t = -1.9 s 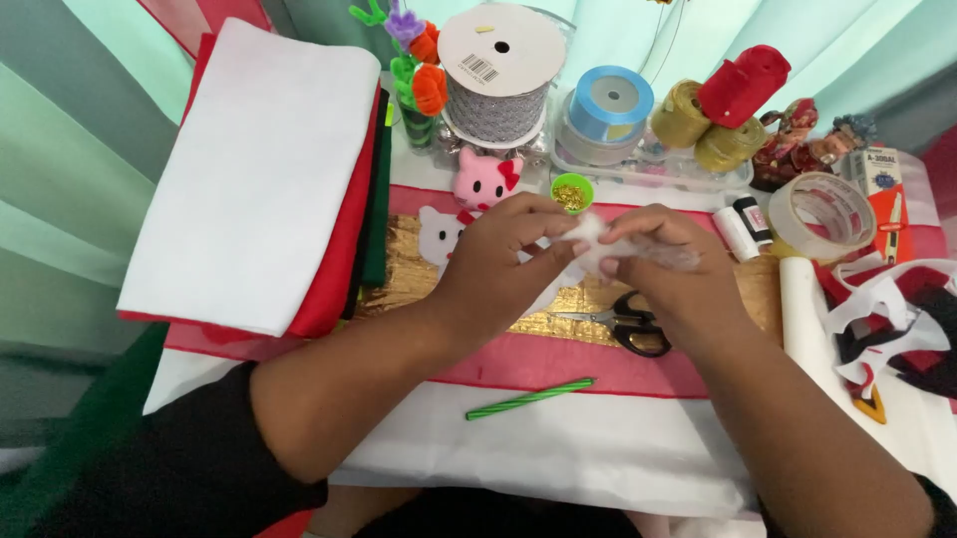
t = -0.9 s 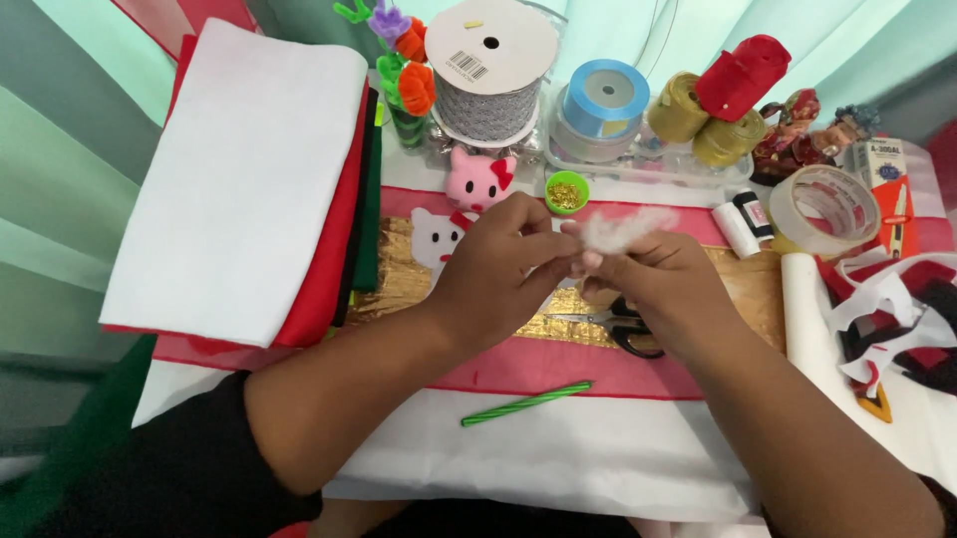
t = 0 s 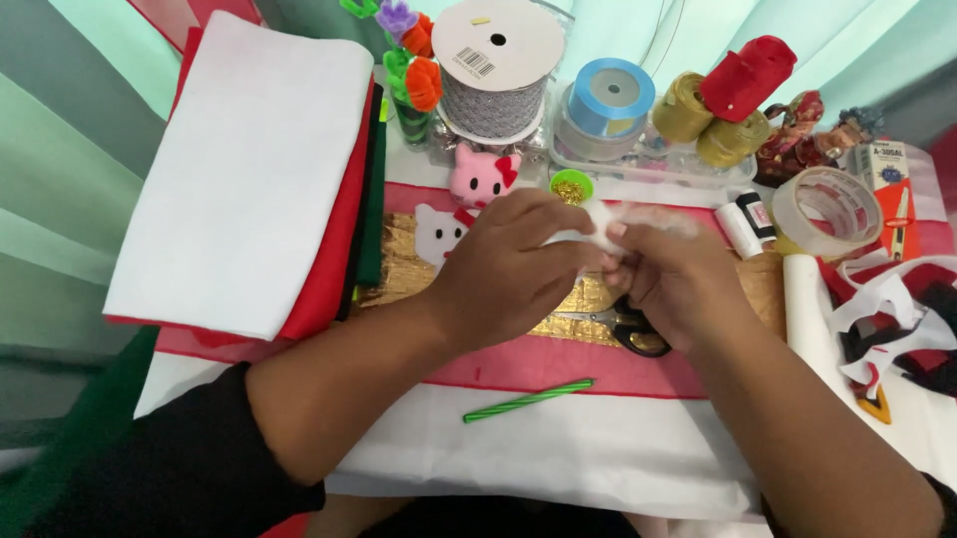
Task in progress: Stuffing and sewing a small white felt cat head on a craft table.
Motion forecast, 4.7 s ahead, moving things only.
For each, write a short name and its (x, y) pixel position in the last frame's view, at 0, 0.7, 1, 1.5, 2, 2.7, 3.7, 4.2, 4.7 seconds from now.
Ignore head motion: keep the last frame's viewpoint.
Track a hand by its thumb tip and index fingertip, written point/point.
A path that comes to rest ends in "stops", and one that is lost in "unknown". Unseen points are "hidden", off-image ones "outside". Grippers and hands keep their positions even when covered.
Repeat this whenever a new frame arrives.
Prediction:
white felt cat head: hidden hidden (560, 267) (570, 248) (586, 254) (571, 246) (568, 246) (563, 241) (563, 239)
tuft of white stuffing: (604, 226) (588, 256) (604, 247) (632, 231) (620, 256) (608, 253) hidden hidden hidden
left hand: (589, 259)/(600, 257) (577, 261)/(584, 247) (574, 251)/(565, 232) (570, 272)/(594, 192) (587, 294)/(596, 219) (592, 266)/(590, 221) (586, 257)/(581, 233) (592, 251)/(580, 231) (588, 239)/(578, 226)
right hand: (611, 225)/(611, 236) (596, 247)/(586, 228) (600, 250)/(595, 226) (662, 224)/(659, 214) (629, 246)/(616, 247) (619, 246)/(599, 248) (590, 287)/(587, 256) (592, 269)/(594, 211) (613, 247)/(620, 216)

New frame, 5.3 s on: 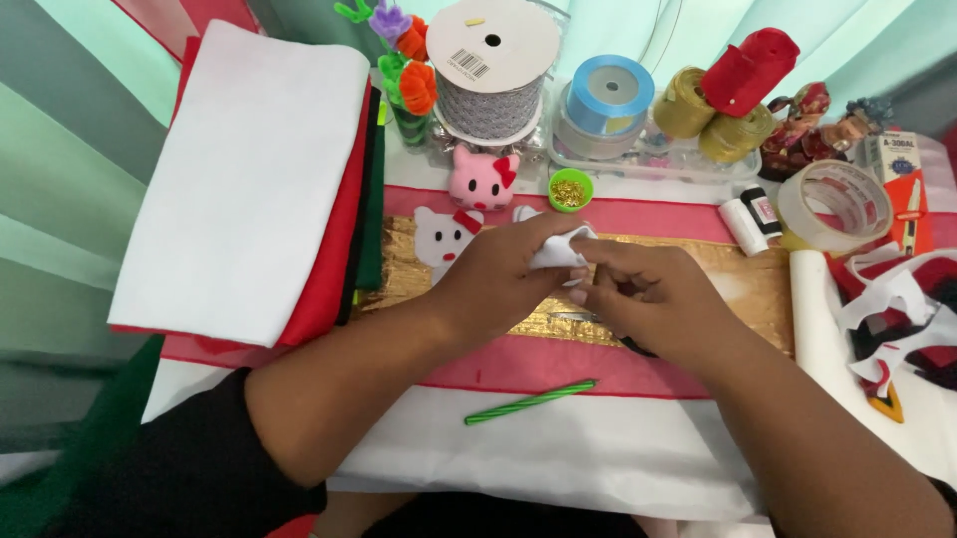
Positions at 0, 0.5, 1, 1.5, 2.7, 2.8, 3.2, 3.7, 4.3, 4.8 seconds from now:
white felt cat head: (558, 250) (564, 253) (567, 263) (570, 263) (571, 248) (569, 251) (556, 255) (576, 229) (551, 216) (550, 225)
tuft of white stuffing: (727, 285) (727, 285) (727, 285) (727, 285) (727, 285) (727, 285) (727, 285) (727, 285) (727, 285) (641, 245)
left hand: (575, 270)/(586, 226) (587, 269)/(600, 228) (587, 277)/(611, 239) (589, 292)/(597, 225) (595, 268)/(592, 227) (594, 263)/(588, 226) (559, 233)/(567, 222) (568, 241)/(561, 203) (533, 210)/(556, 170) (539, 239)/(562, 189)
right hand: (583, 292)/(567, 259) (595, 272)/(583, 246) (590, 286)/(580, 262) (616, 267)/(610, 233) (596, 267)/(616, 209) (593, 262)/(598, 222) (584, 248)/(579, 238) (614, 221)/(615, 219) (647, 237)/(663, 236) (656, 227)/(661, 214)

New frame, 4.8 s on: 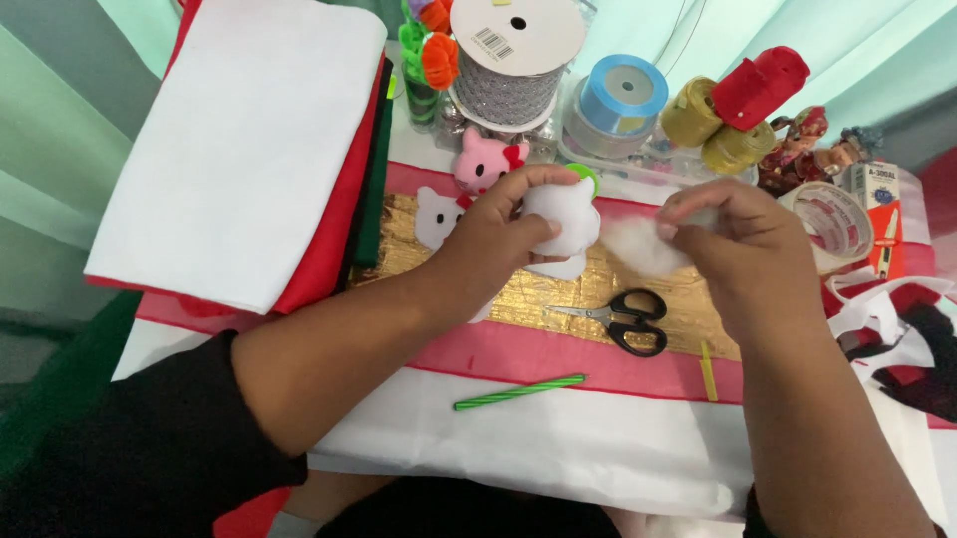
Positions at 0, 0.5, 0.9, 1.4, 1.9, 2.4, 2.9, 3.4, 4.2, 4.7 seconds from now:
white felt cat head: (561, 217) (574, 241) (559, 231) (580, 245) (578, 241) (555, 219) (559, 225) (560, 219) (569, 232) (571, 236)
tuft of white stuffing: (649, 245) (628, 254) (601, 254) (646, 238) (627, 230) (608, 221) (600, 225) hidden hidden hidden
left hand: (549, 230)/(577, 182) (577, 258)/(601, 205) (571, 234)/(582, 184) (586, 264)/(605, 212) (595, 264)/(604, 206) (577, 215)/(576, 174) (589, 235)/(580, 184) (582, 220)/(566, 168) (594, 248)/(584, 200) (599, 254)/(590, 211)
right hand: (665, 229)/(672, 216) (628, 257)/(634, 231) (590, 285)/(587, 232) (637, 239)/(651, 230) (598, 283)/(594, 257) (610, 250)/(628, 215) (581, 283)/(573, 239) (605, 254)/(631, 217) (619, 254)/(631, 215) (592, 278)/(598, 235)

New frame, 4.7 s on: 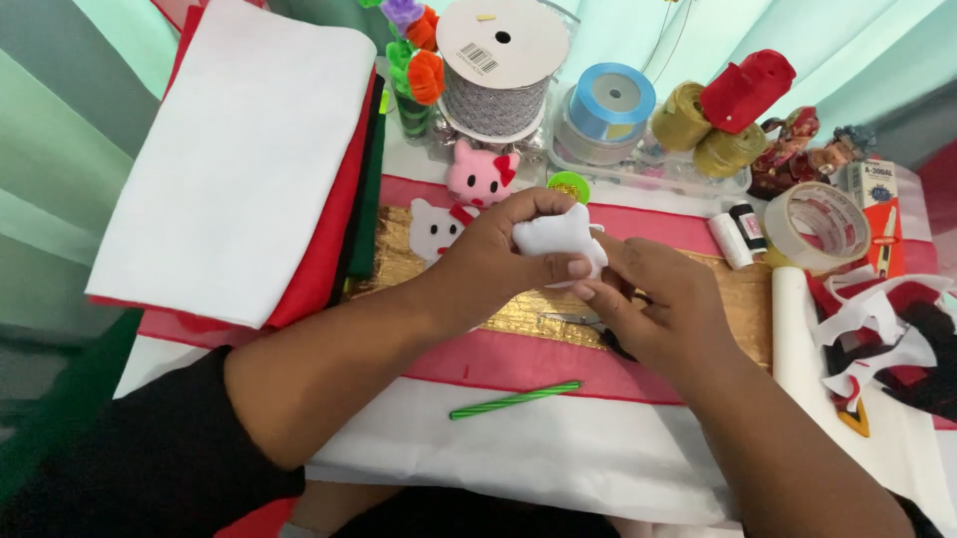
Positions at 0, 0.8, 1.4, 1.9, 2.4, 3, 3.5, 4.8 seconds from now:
white felt cat head: (559, 244) (560, 240) (567, 249) (573, 256) (554, 245) (547, 246) (554, 267) (550, 256)
left hand: (586, 260)/(579, 218) (580, 261)/(576, 216) (591, 278)/(591, 226) (595, 282)/(596, 234) (588, 265)/(588, 230) (575, 243)/(566, 217) (563, 232)/(561, 236) (554, 218)/(560, 232)
right hand: (581, 285)/(585, 242) (624, 264)/(639, 234) (611, 254)/(612, 234) (637, 251)/(629, 240) (594, 273)/(583, 245) (580, 260)/(582, 254) (596, 253)/(589, 256) (601, 246)/(602, 240)

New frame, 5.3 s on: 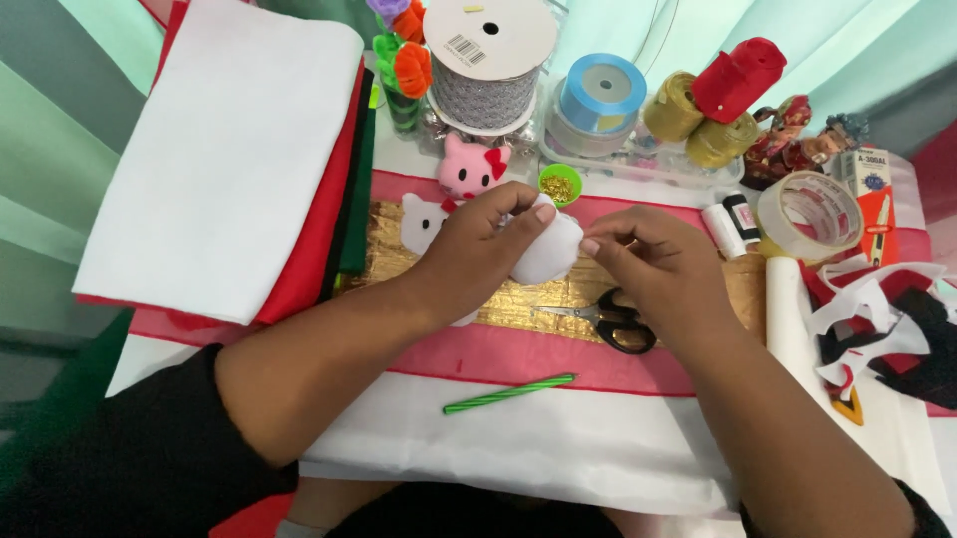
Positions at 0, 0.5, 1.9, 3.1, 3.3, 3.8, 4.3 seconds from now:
white felt cat head: (544, 245) (553, 243) (547, 239) (507, 182) (510, 183) (511, 187) (515, 192)
black-handled scissors: (598, 314) (598, 314) (598, 314) (598, 314) (587, 325) (595, 237) (589, 234)
left hand: (544, 207)/(550, 224) (567, 246)/(559, 215) (564, 245)/(560, 209) (516, 177)/(512, 150) (517, 177)/(513, 150) (520, 175)/(520, 156) (528, 182)/(527, 165)
right hand: (589, 243)/(587, 230) (603, 233)/(604, 226) (603, 237)/(601, 234) (621, 337)/(596, 314) (624, 345)/(584, 329) (611, 280)/(602, 228) (615, 279)/(598, 224)

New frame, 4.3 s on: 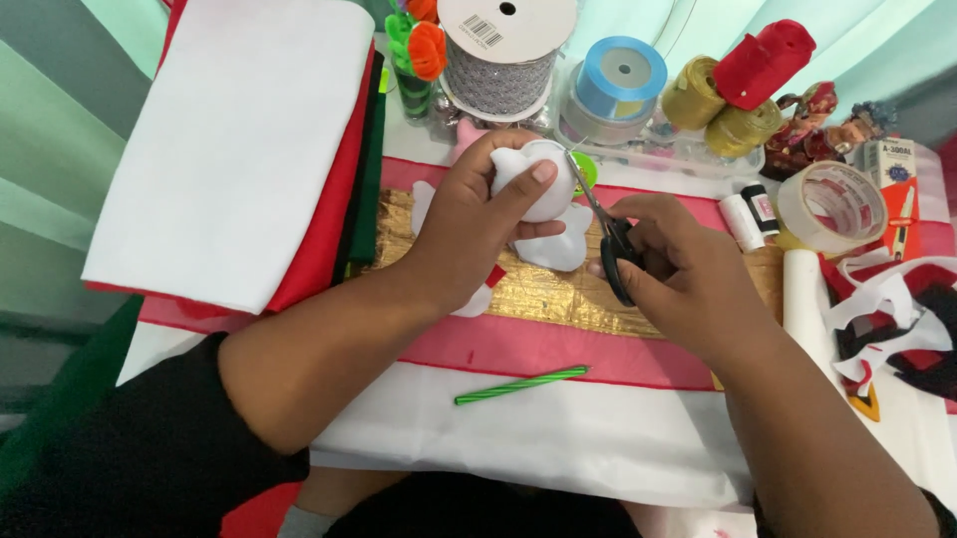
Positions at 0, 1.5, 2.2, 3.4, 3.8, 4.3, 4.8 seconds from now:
white felt cat head: (532, 179) (541, 207) (553, 218) (591, 254) (584, 255) (578, 248) (574, 254)
black-handled scissors: (607, 224) (626, 212) (623, 267) (652, 270) stops
left hand: (547, 169)/(546, 152) (542, 187)/(552, 176) (581, 220)/(586, 209) (609, 276)/(619, 232) (603, 266)/(608, 235) (592, 252)/(600, 221) (602, 279)/(608, 242)
right hand: (633, 270)/(616, 214) (639, 253)/(632, 197) (628, 286)/(627, 259) (645, 256)/(642, 262) (651, 261)/(650, 266) (655, 238)/(656, 233) (659, 244)/(647, 251)

